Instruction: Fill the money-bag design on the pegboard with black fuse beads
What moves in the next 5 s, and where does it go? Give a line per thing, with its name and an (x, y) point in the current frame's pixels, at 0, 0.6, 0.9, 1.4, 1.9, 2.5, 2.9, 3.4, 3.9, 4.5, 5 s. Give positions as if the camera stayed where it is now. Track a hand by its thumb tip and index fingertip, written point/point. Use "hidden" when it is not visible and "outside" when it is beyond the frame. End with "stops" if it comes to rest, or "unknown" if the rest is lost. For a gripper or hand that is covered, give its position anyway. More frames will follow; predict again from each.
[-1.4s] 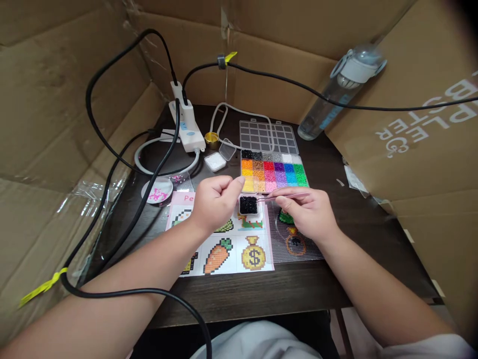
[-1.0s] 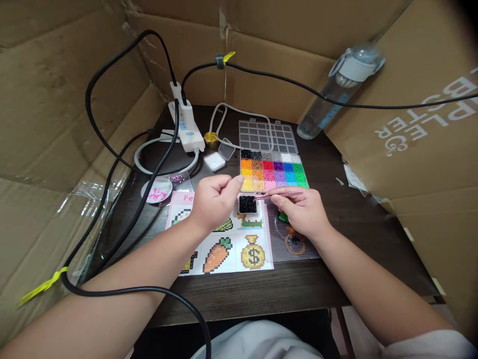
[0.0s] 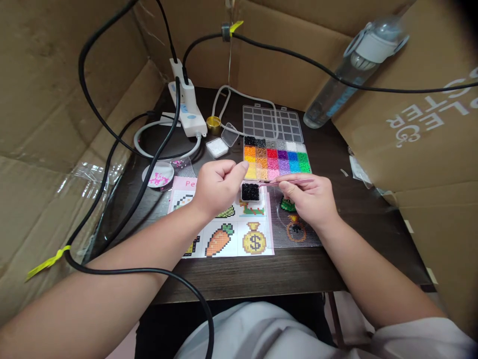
pink tweezers: (287, 182) (335, 206) (337, 228) (332, 229) stops
right hand: (278, 182)/(275, 180) (330, 207)/(325, 205) (331, 228)/(326, 229) (322, 228)/(316, 229) stops

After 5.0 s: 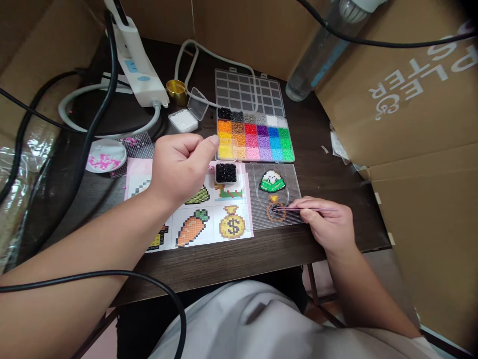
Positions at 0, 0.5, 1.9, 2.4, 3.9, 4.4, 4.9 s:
pink tweezers: (308, 208) (307, 209) (308, 210) (308, 209) (345, 139) (319, 135) (314, 137)
left hand: (218, 140)/(201, 173) (221, 140)/(200, 173) (216, 141)/(201, 172) (220, 140)/(197, 172) (215, 140)/(195, 170) (212, 138)/(192, 168) (214, 140)/(191, 169)
right hand: (299, 209)/(294, 210) (298, 210)/(295, 210) (301, 211)/(299, 210) (300, 210)/(297, 211) (354, 136)/(337, 139) (324, 127)/(312, 133) (316, 131)/(312, 135)

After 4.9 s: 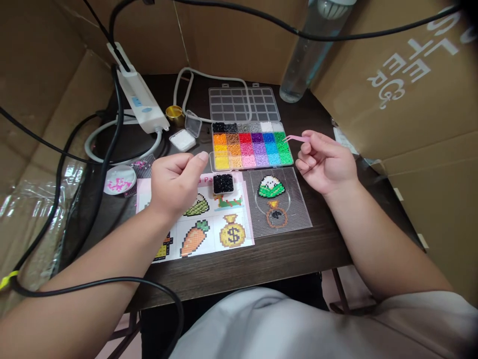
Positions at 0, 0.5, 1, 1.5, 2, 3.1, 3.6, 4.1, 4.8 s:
pink tweezers: (307, 139) (299, 145) (296, 146) (260, 171) (245, 182) (246, 181) (256, 176) (282, 196) (316, 223)
right hand: (307, 133)/(305, 136) (299, 139)/(299, 141) (296, 143)/(294, 143) (249, 174)/(246, 172) (234, 185)/(229, 185) (235, 186)/(230, 185) (244, 180)/(240, 180) unknown

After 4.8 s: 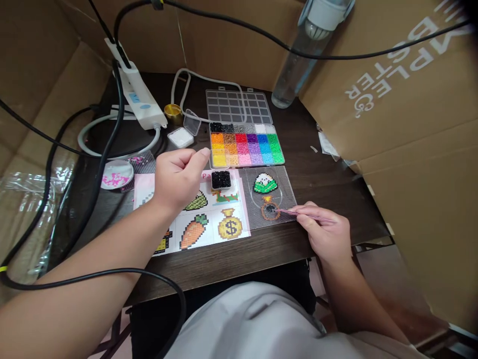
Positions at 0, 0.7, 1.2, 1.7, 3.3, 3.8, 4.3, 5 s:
pink tweezers: (305, 213) (301, 213) (300, 214) (300, 213) (308, 210) (316, 207) (321, 206) (320, 204)
right hand: (297, 214)/(294, 213) (293, 214)/(288, 212) (292, 214)/(287, 211) (292, 214)/(287, 211) (299, 212)/(298, 208) (309, 207)/(311, 200) (314, 205)/(315, 199) (315, 204)/(317, 195)

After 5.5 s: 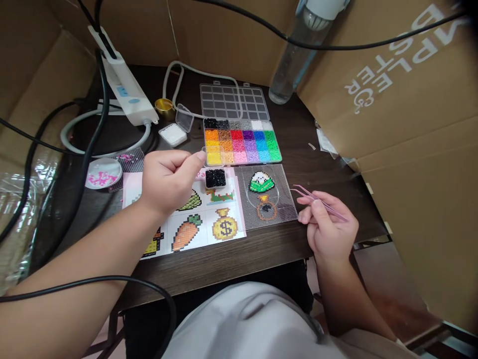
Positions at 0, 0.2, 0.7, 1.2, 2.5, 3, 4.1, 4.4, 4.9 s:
pink tweezers: (319, 201) (319, 200) (340, 163) (289, 139) (267, 155) (241, 171) stops
left hand: (203, 155)/(184, 186) (204, 157)/(184, 186) (202, 156)/(181, 184) (202, 156)/(182, 184) (201, 158)/(177, 184) stops
right hand: (314, 201)/(314, 193) (312, 202)/(314, 192) (323, 163)/(324, 153) (278, 138)/(275, 136) (257, 154)/(252, 151) (233, 173)/(226, 173) stops

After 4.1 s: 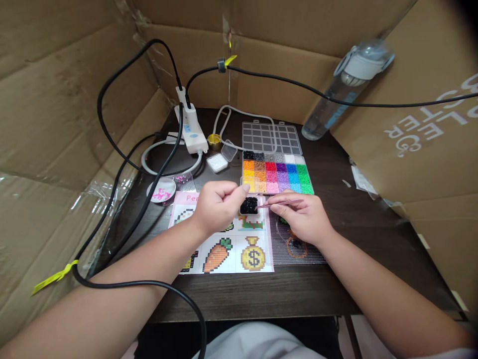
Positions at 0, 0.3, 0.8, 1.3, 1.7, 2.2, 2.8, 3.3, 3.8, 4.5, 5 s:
pink tweezers: (279, 203) (280, 202) (279, 202) (279, 202) (278, 202) (279, 201) (278, 201) (278, 201) (278, 201) (287, 199) (354, 205)
left hand: (248, 188)/(222, 206) (248, 188)/(223, 206) (248, 188)/(223, 207) (249, 189)/(223, 207) (249, 188)/(223, 206) (250, 189)/(225, 207) (249, 189)/(224, 207) (249, 189)/(225, 208) (250, 190)/(224, 207) (250, 189)/(224, 207) (250, 188)/(233, 203)
right hand: (270, 205)/(266, 205) (270, 204)/(264, 204) (269, 205)/(263, 205) (269, 203)/(263, 202) (270, 203)/(264, 202) (269, 204)/(263, 202) (269, 203)/(264, 202) (269, 204)/(263, 203) (268, 203)/(263, 202) (277, 199)/(274, 199) (340, 206)/(341, 201)

